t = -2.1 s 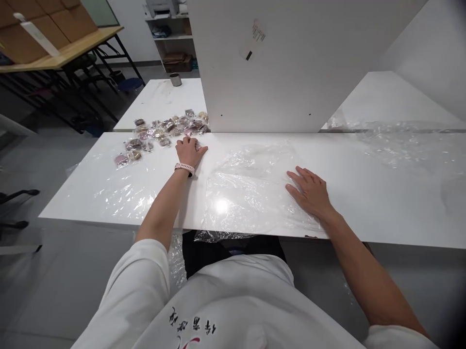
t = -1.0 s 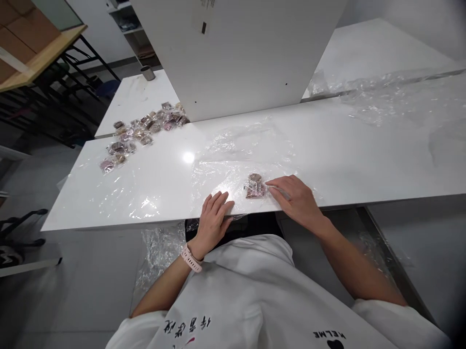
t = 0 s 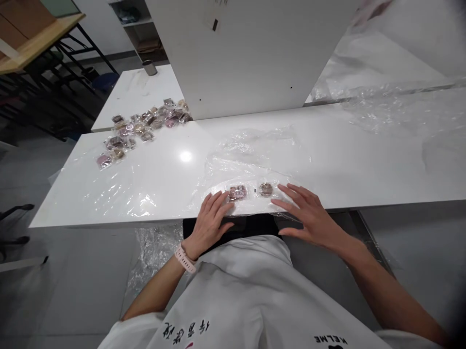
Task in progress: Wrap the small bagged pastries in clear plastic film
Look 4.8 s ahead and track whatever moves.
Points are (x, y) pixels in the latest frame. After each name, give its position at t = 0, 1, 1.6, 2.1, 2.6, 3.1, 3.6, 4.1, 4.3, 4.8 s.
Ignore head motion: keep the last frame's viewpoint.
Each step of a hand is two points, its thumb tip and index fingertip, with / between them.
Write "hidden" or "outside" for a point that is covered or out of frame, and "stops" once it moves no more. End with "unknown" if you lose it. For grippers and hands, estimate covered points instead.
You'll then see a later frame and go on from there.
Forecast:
clear plastic film sheet: (251, 173) (251, 167) (249, 158) (254, 181) (254, 180) (253, 176) (253, 171) (253, 167) (249, 168) (234, 165)
bagged pink pastry: (237, 193) (241, 190) (237, 174) (238, 194) (240, 190) (240, 190) (240, 180) stops
bagged brown pastry: (266, 189) (262, 187) (259, 171) (266, 193) (260, 191) (258, 192) (267, 180) hidden hidden hidden
left hand: (233, 221)/(235, 206) (235, 204)/(243, 196) (233, 169)/(234, 169) (237, 187)/(233, 189) (234, 158)/(235, 151) (206, 157)/(210, 148) (236, 169)/(235, 173) (275, 209)/(273, 180) (274, 206)/(271, 179) (212, 193)/(207, 186)
right hand: (279, 224)/(271, 203) (267, 198)/(256, 190) (261, 168)/(259, 163) (266, 188)/(265, 190) (273, 195)/(252, 198) (256, 205)/(253, 198) (274, 174)/(272, 176) (334, 185)/(329, 188) (295, 189)/(293, 174) (260, 185)/(248, 182)

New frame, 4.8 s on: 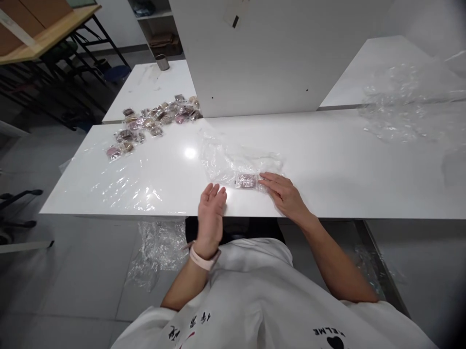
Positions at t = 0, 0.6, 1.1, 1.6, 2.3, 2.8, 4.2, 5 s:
clear plastic film sheet: (242, 165) (258, 167) (255, 169) (276, 173) (271, 160) (269, 153) (331, 102) (331, 102)
clear plastic film sheet: hidden hidden hidden hidden hidden hidden (403, 124) (269, 192)
left hand: (219, 192)/(215, 184) (258, 198)/(273, 182) (273, 196)/(280, 183) (268, 184)/(273, 184) (263, 159)/(262, 149) (258, 143)/(255, 138) (249, 148)/(255, 144) (246, 141)/(241, 144)
right hand: (268, 187)/(255, 183) (269, 193)/(258, 187) (239, 164)/(236, 156) (294, 179)/(294, 162) (280, 157)/(282, 151) (277, 144)/(277, 150) (366, 130)/(371, 134) (335, 140)/(326, 143)

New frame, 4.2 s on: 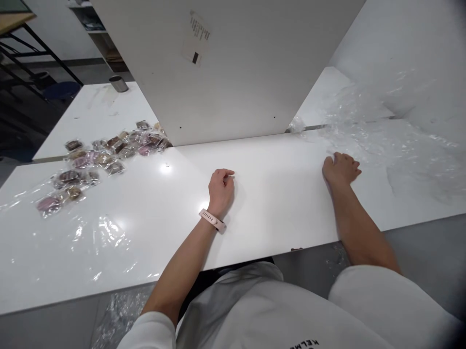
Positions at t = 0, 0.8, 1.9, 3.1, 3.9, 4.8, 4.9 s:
clear plastic film sheet: (357, 145) (256, 229) (260, 235) (249, 212) stops
pair of bagged dark pastries: hidden hidden hidden hidden (137, 187) (149, 190) (149, 196)
left hand: (228, 180)/(234, 175) (224, 180)/(219, 178) (188, 195)/(201, 192) (172, 149)/(154, 129) (170, 208)/(160, 189) (160, 193)/(166, 190) (169, 192)/(176, 187)
right hand: (330, 152)/(333, 153) (309, 169)/(301, 169) (311, 184)/(312, 159) (240, 172)/(238, 161) (241, 173)/(239, 162) (247, 271)/(232, 254) (246, 269)/(232, 253)

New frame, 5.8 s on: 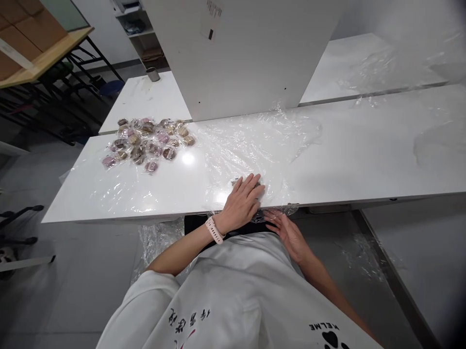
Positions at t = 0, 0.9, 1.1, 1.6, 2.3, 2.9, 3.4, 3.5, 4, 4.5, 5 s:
clear plastic film sheet: (255, 163) (252, 156) (252, 157) (252, 148) (257, 143) (263, 148) (269, 145) (271, 147) (266, 149) (279, 150) (293, 151)
pair of bagged dark pastries: (248, 186) (242, 185) (246, 185) (245, 174) (243, 162) (240, 168) (240, 155) (236, 159) (239, 159) (241, 162) (244, 163)
bagged golden pastry: (189, 141) (189, 141) (189, 141) (189, 141) (189, 141) (189, 141) (189, 141) (189, 141) (175, 148) (177, 158) (177, 158)
left hand: (260, 204)/(265, 188) (215, 182)/(217, 180) (234, 196)/(243, 186) (239, 175)/(235, 175) (232, 162)/(232, 161) (233, 177)/(236, 169) (232, 150)/(228, 154) (229, 150)/(228, 152) (190, 157)/(192, 155) (230, 149)/(230, 146) (256, 173)/(266, 162)
right hand: (282, 213)/(270, 212) (255, 189)/(249, 179) (256, 188)/(251, 177) (257, 176)/(252, 176) (257, 163)/(249, 162) (252, 174)/(244, 168) (248, 144)/(246, 143) (239, 155)/(234, 148) (240, 163)/(235, 155) (242, 165)/(238, 156) (293, 179)/(292, 176)

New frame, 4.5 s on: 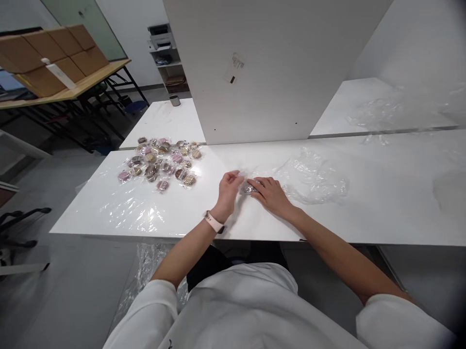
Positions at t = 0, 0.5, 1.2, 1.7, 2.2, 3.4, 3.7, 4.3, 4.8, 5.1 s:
clear plastic film sheet: (291, 180) (306, 183) (270, 172) (271, 174) (269, 163) (265, 168) (264, 164) (264, 180) (326, 126) (316, 130)
pair of bagged dark pastries: (251, 188) (255, 190) (262, 193) (272, 192) (272, 186) (265, 171) (264, 165) (264, 181) (326, 128) (322, 130)
left hand: (243, 177)/(242, 173) (267, 201)/(277, 191) (258, 198)/(267, 192) (261, 196)/(272, 193) (263, 185)/(268, 186) (257, 179)/(263, 175) (253, 166)/(249, 159) (271, 178)/(273, 175) (267, 178)/(265, 170) (268, 180)/(266, 171)
right hand: (253, 191)/(249, 182) (307, 214)/(304, 209) (264, 185)/(252, 186) (276, 162)/(280, 161) (281, 155)/(279, 147) (270, 166)/(268, 167) (270, 167)/(269, 169) (266, 182)/(258, 177) (328, 121)/(329, 128) (320, 125)/(327, 122)

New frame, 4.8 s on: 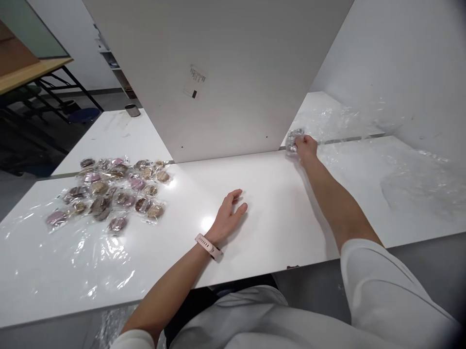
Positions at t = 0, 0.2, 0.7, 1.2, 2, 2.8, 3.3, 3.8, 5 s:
clear plastic film sheet: (294, 142) (286, 146) (286, 149) (286, 149) (286, 149) hidden hidden hidden hidden
pair of bagged dark pastries: (294, 144) (291, 146) (286, 149) (286, 149) (286, 149) hidden hidden hidden hidden
clear plastic film sheet: hidden hidden (388, 120) (207, 217) (193, 255) (226, 249) (255, 239) (246, 237) (250, 217)
bagged brown pastry: (142, 206) (142, 206) (142, 206) (142, 206) (142, 206) (142, 206) (142, 206) (142, 206) (137, 216)
right hand: (294, 135)/(296, 141) (287, 138)/(293, 136) (421, 118)/(410, 115) (222, 274)/(203, 259) (276, 246)/(269, 243) (316, 248)/(307, 221) (325, 257)/(308, 236) (245, 214)/(241, 195) (224, 197)/(224, 182)

